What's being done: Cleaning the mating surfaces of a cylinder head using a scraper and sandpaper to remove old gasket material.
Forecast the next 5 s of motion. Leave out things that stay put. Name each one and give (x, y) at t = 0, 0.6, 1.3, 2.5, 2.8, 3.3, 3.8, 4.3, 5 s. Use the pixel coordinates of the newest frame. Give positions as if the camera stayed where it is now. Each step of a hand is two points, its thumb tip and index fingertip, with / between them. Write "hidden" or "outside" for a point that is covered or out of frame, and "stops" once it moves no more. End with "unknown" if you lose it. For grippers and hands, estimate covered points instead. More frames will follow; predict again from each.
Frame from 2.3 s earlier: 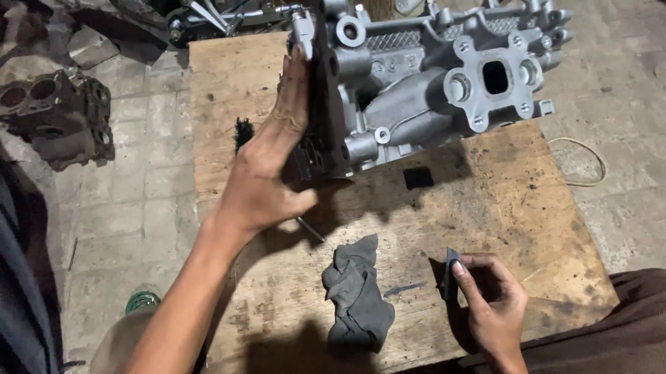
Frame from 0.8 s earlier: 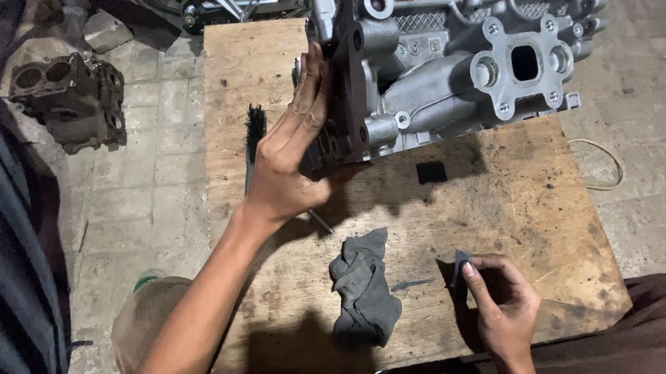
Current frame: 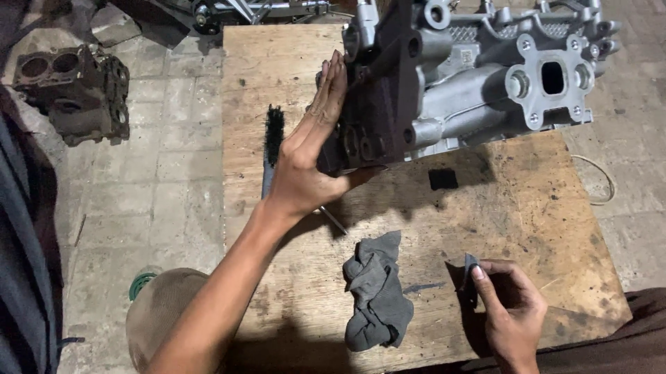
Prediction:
flat metal scraper blade: (469, 276) (474, 275) (472, 278) (472, 282) (470, 280) (467, 280) (467, 283) (467, 277) (450, 258)
left hand: (366, 156)/(346, 77) (358, 159)/(364, 135) (354, 173)/(357, 176) (381, 171)/(371, 139) (381, 172)/(371, 140) (390, 178)/(370, 137) (400, 185)/(368, 132) (399, 184)/(378, 140) (457, 285)/(438, 228)
right hand: (475, 275)/(477, 268) (478, 275)/(481, 268) (478, 277)/(479, 270) (468, 279)/(468, 278) (468, 279)/(467, 279) (470, 277)/(467, 279) (472, 277)/(470, 277) (474, 277)/(477, 273) (475, 271)/(492, 246)

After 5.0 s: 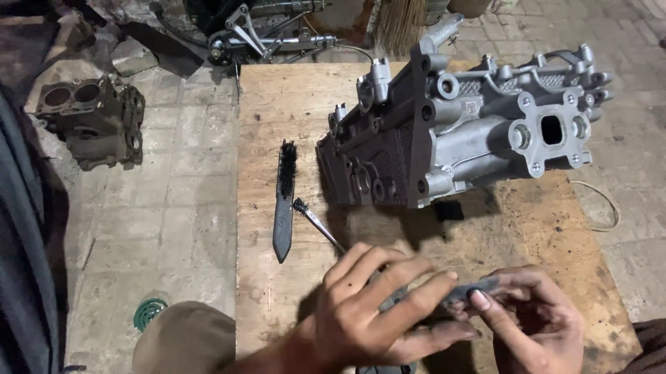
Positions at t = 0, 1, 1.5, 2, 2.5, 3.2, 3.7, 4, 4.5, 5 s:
silver aluminium cylinder head: (458, 133) (447, 134) (444, 133) (443, 132) stops
flat metal scraper blade: (458, 294) (349, 209) (387, 207) (387, 202) (383, 199) (377, 198) (349, 195) (355, 199) (355, 190) (356, 189)
left hand: (467, 326)/(447, 269) (355, 231)/(364, 203) (372, 224)/(383, 198) (378, 218)/(386, 192) (363, 215)/(381, 190) (388, 214)/(376, 187) (377, 197)/(375, 186) (383, 193)/(379, 195) (386, 188)/(382, 187) (383, 191)/(379, 180)
right hand: (482, 305)/(498, 280) (485, 135)/(511, 103) (458, 143)/(475, 113) (459, 141)/(473, 112) stops

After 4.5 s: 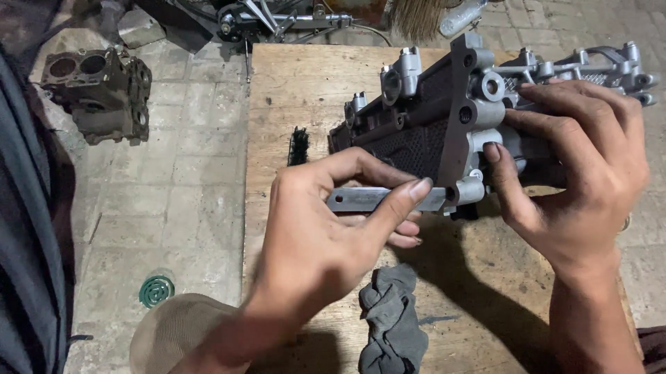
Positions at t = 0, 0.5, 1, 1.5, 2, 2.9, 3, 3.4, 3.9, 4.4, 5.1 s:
silver aluminium cylinder head: (477, 129) (475, 131) (473, 131) (473, 131) (477, 138) (498, 172) (509, 185) (520, 213) (496, 221) (500, 196) (504, 175)
flat metal scraper blade: (383, 198) (384, 198) (426, 195) (291, 158) (292, 164) hidden hidden hidden hidden hidden hidden
left hand: (419, 199)/(412, 196) (414, 201)/(412, 191) (421, 211)/(422, 210) (327, 150)/(316, 140) (295, 168)/(293, 139) (479, 276)/(411, 183) (497, 276)/(439, 203) (457, 348)/(419, 309) outside/(409, 345) (335, 270)/(320, 242) (337, 152)/(340, 122)
right hand: (493, 143)/(512, 116) (490, 146)/(508, 119) (488, 145)/(509, 119) (490, 144)/(508, 118) (491, 147)/(513, 125) (503, 177)/(517, 166) (492, 198)/(507, 185) (527, 324)/(574, 267) (612, 226)/(641, 169) (607, 254)/outside (596, 228)/outside

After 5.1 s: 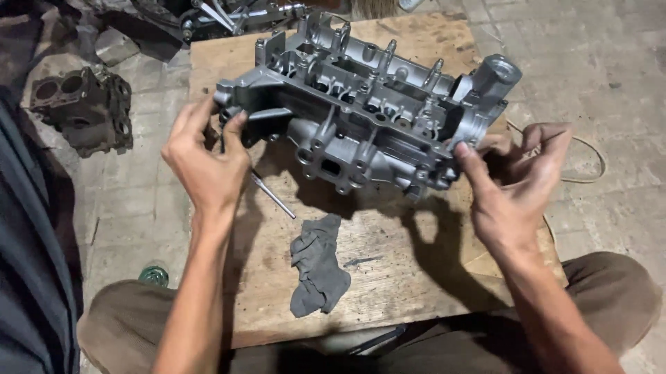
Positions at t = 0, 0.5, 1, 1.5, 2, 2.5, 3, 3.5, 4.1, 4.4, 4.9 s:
silver aluminium cylinder head: (364, 112) (360, 114) (358, 125) (347, 125) (385, 153) (395, 153) (390, 157) stops
flat metal scraper blade: hidden hidden hidden hidden hidden hidden hidden hidden (380, 259) (375, 270) (372, 272)
left hand: (237, 118)/(228, 91) (231, 135)/(217, 112) (259, 185)/(239, 167) (406, 213)/(392, 195) (348, 248)/(358, 234) (341, 237)/(336, 220) (322, 260)/(306, 234) (368, 347)/(392, 316) (326, 239)/(313, 219) (333, 255)/(310, 231) (327, 269)/(313, 257)
right hand: (463, 147)/(525, 142) (424, 175)/(486, 157) (513, 141)/(537, 124) (475, 113)/(466, 94) (497, 228)/(506, 193) (480, 239)/(507, 191) (472, 251)/(542, 215) (367, 364)/(366, 335) (380, 278)/(379, 265) (380, 265)/(372, 271) (374, 263)/(363, 274)

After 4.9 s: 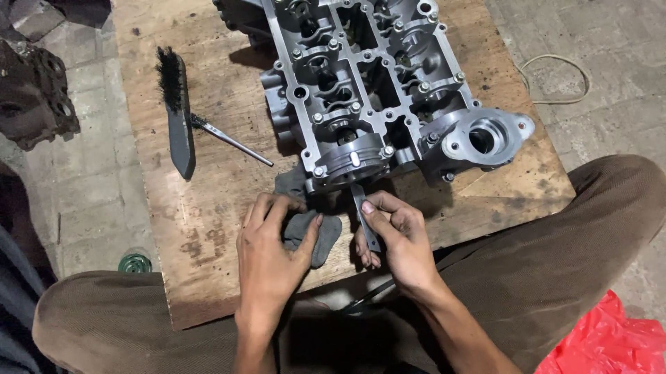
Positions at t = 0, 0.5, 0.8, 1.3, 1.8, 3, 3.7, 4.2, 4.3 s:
silver aluminium cylinder head: (373, 71) (373, 71) (373, 71) (373, 71) (373, 71) (366, 63) (357, 69) outside outside
flat metal scraper blade: (365, 216) (368, 215) (366, 216) (366, 191) (369, 189) (566, 60) (520, 44) hidden hidden
crumpled gray rag: (310, 223) (307, 218) (309, 220) (317, 220) (322, 229) (326, 224) (313, 223) stops
left hand: (318, 221)/(302, 212) (307, 216)/(295, 208) (310, 219)/(298, 211) (313, 215)/(300, 207) (325, 219)/(315, 215) (323, 182)/(306, 169) (300, 176)/(288, 167) (247, 15)/(237, 37) outside/(230, 29)
right hand: (367, 207)/(357, 220) (366, 206)/(358, 221) (366, 206)/(358, 219) (382, 201)/(377, 191) (386, 202)/(381, 189) (574, 58)/(570, 62) (523, 51)/(513, 50) outside outside

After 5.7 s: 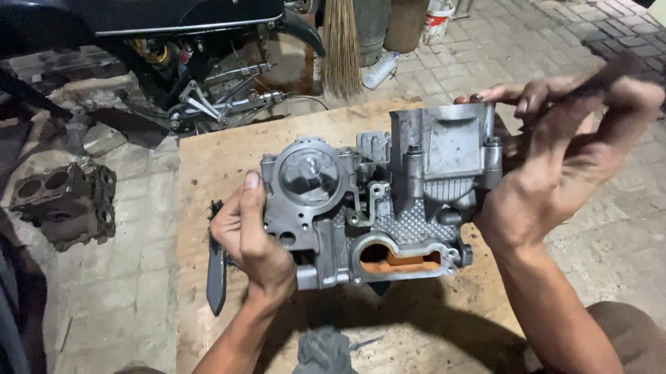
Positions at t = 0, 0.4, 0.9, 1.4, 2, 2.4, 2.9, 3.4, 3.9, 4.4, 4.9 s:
silver aluminium cylinder head: (375, 199) (376, 209) (374, 185) (371, 195) (377, 207) (375, 204) (374, 198) (378, 195) (365, 200) stops
flat metal scraper blade: (588, 88) (571, 83) hidden hidden hidden hidden hidden (491, 356) (388, 268) (354, 245) (351, 246)
left hand: (247, 188)/(267, 220) (258, 221)/(269, 237) (358, 281)/(249, 221) (358, 290)/(258, 223) (362, 280)/(280, 227) (348, 274)/(268, 224) (342, 271)/(258, 220) (345, 276)/(289, 229) (345, 274)/(251, 222) (341, 273)/(257, 219) (337, 276)/(263, 220)
right hand: (577, 98)/(581, 86) (560, 102)/(562, 94) (539, 71)/(563, 43) (537, 101)/(514, 74) (555, 130)/(530, 126) (573, 222)/(576, 223) (517, 366)/(513, 347) outside/(485, 362) (424, 285)/(408, 262) (396, 260)/(379, 249) (388, 257)/(375, 247)

